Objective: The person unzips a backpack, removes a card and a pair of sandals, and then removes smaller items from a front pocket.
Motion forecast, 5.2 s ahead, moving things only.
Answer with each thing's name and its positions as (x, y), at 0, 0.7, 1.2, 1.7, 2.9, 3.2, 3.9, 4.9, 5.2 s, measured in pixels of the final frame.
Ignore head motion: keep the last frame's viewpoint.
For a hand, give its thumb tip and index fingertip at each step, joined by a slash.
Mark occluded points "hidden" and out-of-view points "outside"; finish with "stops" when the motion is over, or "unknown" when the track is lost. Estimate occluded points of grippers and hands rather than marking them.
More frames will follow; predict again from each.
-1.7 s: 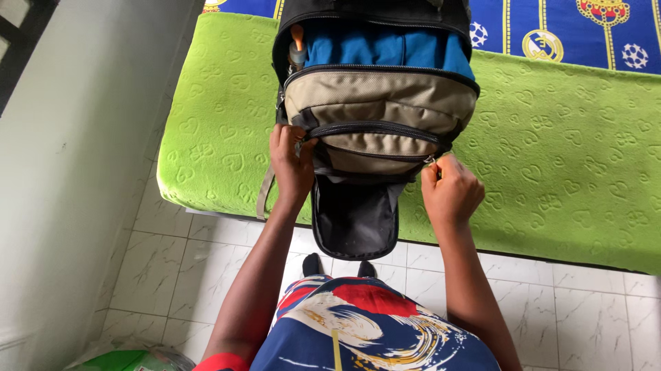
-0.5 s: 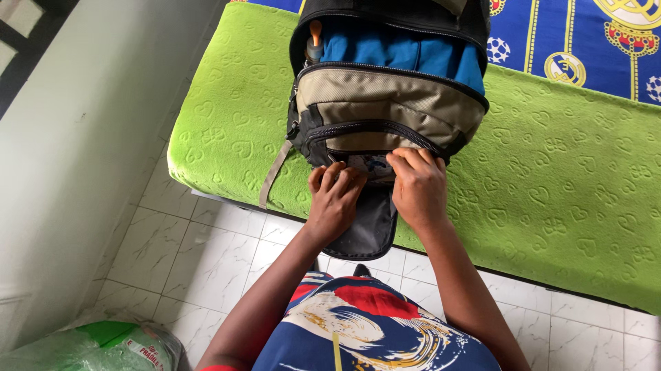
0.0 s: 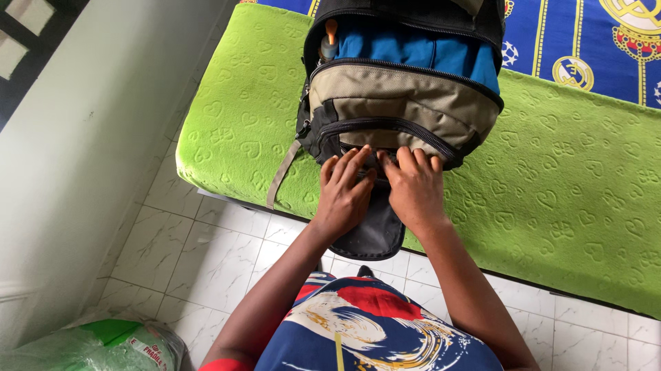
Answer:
black and khaki backpack: (401, 99) (399, 99) (399, 96) (397, 89) (363, 102) stops
white card with blue picture: hidden hidden hidden (391, 156) (462, 265) (451, 278) (386, 335) outside outside
left hand: (366, 185)/(371, 174) (370, 135)/(375, 126) (376, 139)/(372, 125) (364, 138)/(373, 125) (442, 260)/(447, 252) (432, 268)/(438, 261) (374, 319)/(383, 315) outside outside
right hand: (393, 171)/(381, 155) (392, 186)/(383, 179) (398, 169)/(392, 155) (408, 165)/(406, 157) (472, 276)/(473, 270) (462, 289)/(463, 285) (389, 349)/(392, 347) outside outside

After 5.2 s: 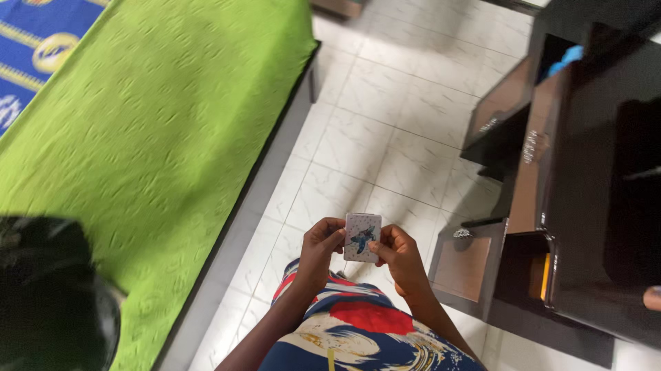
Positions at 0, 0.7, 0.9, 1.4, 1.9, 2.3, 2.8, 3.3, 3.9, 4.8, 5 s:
white card with blue picture: (362, 237) (422, 150) (431, 132) (473, 131) (558, 127) (607, 138) (655, 143) outside outside outside outside
left hand: (343, 231)/(348, 227) (409, 136)/(413, 137) (420, 117)/(426, 118) (466, 116)/(471, 119) (553, 112)/(549, 116) (610, 121)/(605, 128) outside/(654, 133) outside outside outside outside
right hand: (371, 244)/(375, 240) (426, 159)/(427, 160) (434, 141)/(435, 143) (473, 140)/(472, 142) (560, 136)/(561, 139) (605, 149)/(603, 151) (654, 156)/(651, 159) outside outside outside outside

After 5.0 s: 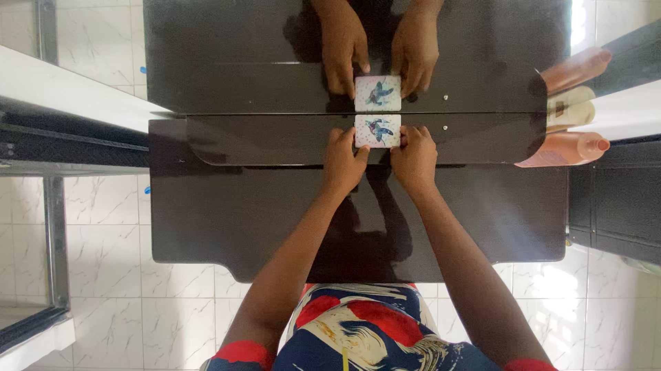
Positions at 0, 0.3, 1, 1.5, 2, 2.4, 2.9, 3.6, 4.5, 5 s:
left hand: (366, 146)/(353, 128) (368, 145)/(353, 125) (381, 176)/(367, 151) (422, 247)/(421, 228) (502, 316)/(502, 307) outside outside outside outside outside
right hand: (396, 147)/(399, 133) (396, 144)/(401, 127) (397, 182)/(407, 159) (438, 245)/(443, 233) (512, 318)/(513, 306) outside outside outside outside outside

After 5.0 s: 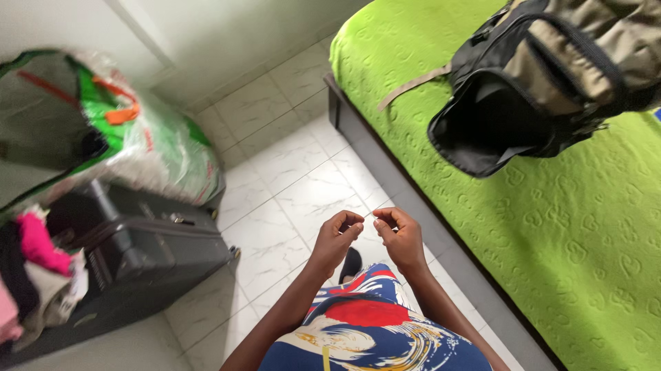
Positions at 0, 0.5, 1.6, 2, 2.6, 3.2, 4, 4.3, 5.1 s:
black and khaki backpack: (563, 72) (563, 72) (563, 72) (563, 72) (563, 72) (571, 50) (574, 49) (574, 49) (592, 37)
left hand: (361, 226)/(363, 222) (403, 183)/(405, 182) (427, 110)/(427, 114) (482, 118)/(482, 118) (577, 121)/(598, 113) (593, 104)/(630, 94) (597, 111)/(638, 95) (595, 114)/(639, 97) (629, 108)/(654, 90)
right hand: (376, 220)/(374, 214) (417, 181)/(416, 176) (444, 118)/(446, 117) (495, 131)/(499, 128) (584, 135)/(588, 133) (585, 128)/(591, 125) (583, 122)/(589, 120) (587, 121)/(584, 120) (633, 110)/(626, 118)

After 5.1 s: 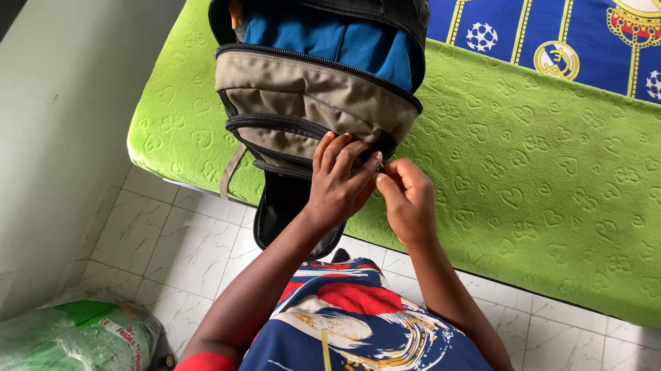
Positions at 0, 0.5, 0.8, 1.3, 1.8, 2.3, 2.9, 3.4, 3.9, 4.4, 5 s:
black and khaki backpack: (316, 93) (316, 91) (316, 92) (317, 91) (318, 94) (307, 90) (308, 99) (334, 106) (338, 109) (308, 99) (316, 102)
left hand: (376, 177)/(381, 156) (379, 173)/(377, 165) (374, 164)/(368, 161) (333, 141)/(320, 141) (264, 123)/(250, 124) (265, 137)/(252, 132) (221, 131)/(211, 134) (257, 152)/(253, 156) (271, 152)/(269, 158) (233, 146)/(223, 136) (352, 222)/(365, 199)
right hand: (382, 173)/(383, 181) (381, 176)/(382, 171) (376, 172)/(380, 172) (377, 171)/(382, 168) (375, 171)/(383, 173) (288, 151)/(290, 140) (289, 150)/(291, 150) (294, 162)/(299, 166) (299, 188)/(300, 187) (335, 201)/(332, 186) (385, 177)/(383, 165)

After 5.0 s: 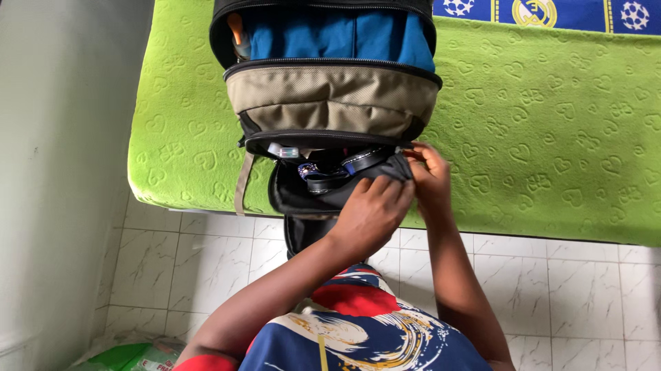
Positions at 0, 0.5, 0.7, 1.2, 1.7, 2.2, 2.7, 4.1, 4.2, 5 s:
blue studded sandal with black sole: (364, 162) (364, 162) (364, 162) (364, 162) (364, 162) (364, 162) (361, 190) (370, 205) (371, 210) (348, 196)
left hand: (398, 210)/(406, 186) (382, 210)/(397, 184) (382, 208)/(397, 185) (384, 223)/(394, 205) (368, 248)/(381, 230) (360, 265)/(362, 254) (349, 257)/(348, 238) (331, 231)/(321, 193) (339, 237)/(328, 191) (329, 225)/(318, 200)
right hand: (411, 159)/(407, 147) (405, 153)/(405, 149) (410, 153)/(411, 152) (398, 162)/(399, 159) (388, 162)/(391, 160) (400, 176)/(403, 173) (392, 205)/(381, 190) (408, 176)/(419, 162) (407, 177)/(414, 161) (352, 209)/(368, 182)

